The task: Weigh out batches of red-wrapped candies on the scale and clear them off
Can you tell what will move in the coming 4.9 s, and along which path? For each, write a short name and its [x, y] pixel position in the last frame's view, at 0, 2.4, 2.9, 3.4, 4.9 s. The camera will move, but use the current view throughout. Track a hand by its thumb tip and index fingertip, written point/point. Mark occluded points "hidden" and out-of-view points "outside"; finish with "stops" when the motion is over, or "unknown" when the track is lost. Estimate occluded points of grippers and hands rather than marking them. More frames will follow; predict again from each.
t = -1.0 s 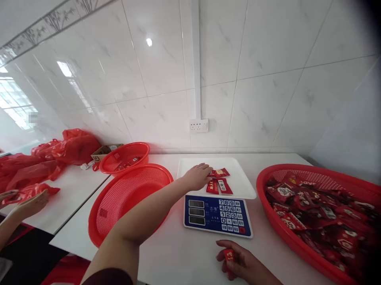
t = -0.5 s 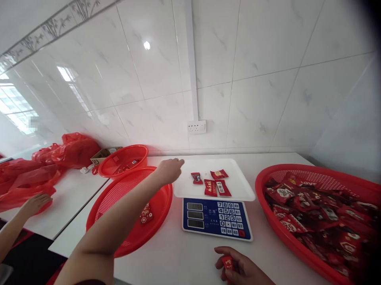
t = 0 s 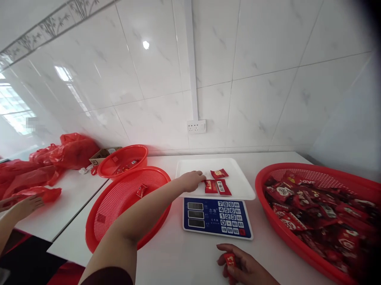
red plastic basket: [128, 206] [128, 206] [126, 188] [124, 184] [124, 184]
small orange-red candy: [230, 260] hidden [228, 258] [215, 179] [215, 179]
left hand: [197, 182]/[206, 180] [167, 197]/[166, 183] [140, 207]/[156, 191] [208, 247]/[216, 246] [219, 263]/[223, 264]

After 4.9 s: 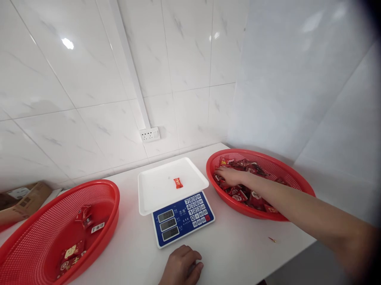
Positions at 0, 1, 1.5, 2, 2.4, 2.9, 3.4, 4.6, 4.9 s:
red candy with yellow square: hidden [186, 174] [162, 191] [162, 191] [162, 191] [162, 191] [162, 191] hidden hidden
red candy with gold lettering: hidden [198, 178] [178, 189] stops
large red packet with yellow label: hidden hidden hidden hidden [233, 170] [229, 165] [178, 179] [163, 192] [163, 192]
right hand: [222, 184]/[214, 176] [181, 168]/[179, 166] [194, 154]/[192, 146] [220, 163]/[221, 160] [226, 171]/[228, 171] [219, 152]/[219, 163] [173, 170]/[173, 169] unknown

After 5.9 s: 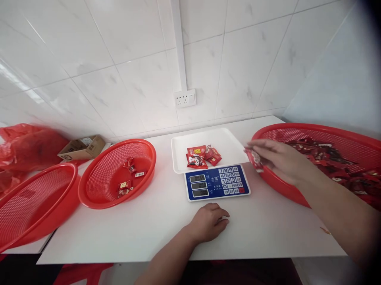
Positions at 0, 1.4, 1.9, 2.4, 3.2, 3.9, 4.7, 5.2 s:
red candy with white print: [254, 158] [318, 166] hidden hidden hidden hidden hidden hidden
left hand: [226, 222]/[230, 217] [234, 222]/[232, 222] [228, 220]/[231, 221] [228, 223]/[231, 221] [228, 224]/[231, 221] [228, 221]/[227, 223] [219, 178]/[213, 158] [218, 170]/[211, 154]
right hand: [250, 149]/[245, 147] [307, 156]/[301, 153] unknown

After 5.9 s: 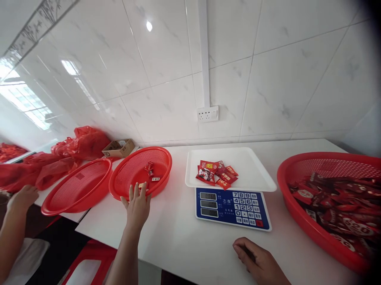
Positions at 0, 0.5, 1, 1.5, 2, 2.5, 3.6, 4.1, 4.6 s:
red plastic basket: [141, 173] [135, 160] [63, 192] stops
red plastic basket: [78, 186] [78, 186] [77, 210] [118, 233] [123, 234] [120, 224] [135, 191] stops
red candy with yellow square: hidden hidden hidden hidden hidden hidden hidden [202, 171] [208, 166]
large red packet with yellow label: [207, 171] [207, 171] [207, 171] [207, 171] [207, 171] [202, 174] [136, 189] stops
left hand: [148, 192]/[145, 182] [128, 176]/[117, 169] [111, 199]/[113, 187] [163, 242]/[177, 221] [175, 251]/[191, 227] [174, 234]/[187, 216] [177, 221]/[185, 205] [208, 196]/[213, 185] [209, 174]/[208, 168]
right hand: [234, 245]/[236, 255] [234, 244]/[236, 254] [233, 243]/[236, 254] [232, 220]/[229, 218] [225, 182]/[221, 184] [202, 175]/[199, 166] [192, 171]/[190, 162] [227, 181]/[225, 174] [227, 181]/[227, 178]

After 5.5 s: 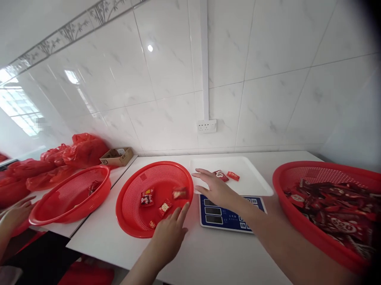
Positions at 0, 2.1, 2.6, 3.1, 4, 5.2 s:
red candy with large white logo: hidden hidden hidden hidden [233, 215] [221, 235]
left hand: [182, 229]/[187, 203] [179, 191]/[181, 181] [218, 214]/[224, 206] [221, 219]/[227, 213] [224, 206]/[236, 207] [214, 222]/[220, 224]
right hand: [199, 182]/[195, 172] [298, 208]/[286, 196] [293, 208]/[283, 195] unknown

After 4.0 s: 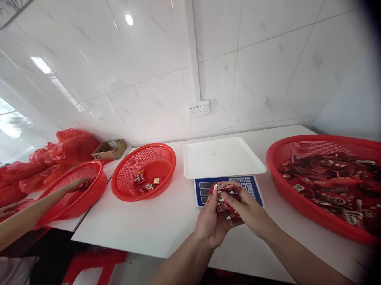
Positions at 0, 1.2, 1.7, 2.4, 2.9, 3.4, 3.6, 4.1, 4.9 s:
red candy with white print: hidden [236, 232] [203, 143] [203, 143] [203, 143] [203, 143] [203, 143] [203, 143] hidden
red candy with large white logo: [226, 196] [215, 215] [209, 226] [207, 220] [226, 207] [219, 166] stops
dark red candy with cream lettering: hidden [212, 224] [215, 235] [209, 230] [218, 233] [217, 227] [221, 205] [207, 151] [212, 153]
left hand: [216, 189]/[229, 188] [207, 205]/[214, 205] [206, 218]/[210, 220] [203, 212]/[207, 214] [222, 231]/[216, 217] [224, 233]/[211, 211] [219, 225]/[209, 209] [197, 195]/[196, 187] [220, 150]/[216, 147]
right hand: [221, 190]/[218, 187] [229, 225]/[225, 205] [221, 197]/[214, 185] [230, 180]/[224, 169] [221, 197]/[220, 195] [218, 225]/[219, 228] [223, 199]/[221, 200] [235, 224]/[238, 234] [241, 231]/[237, 234]

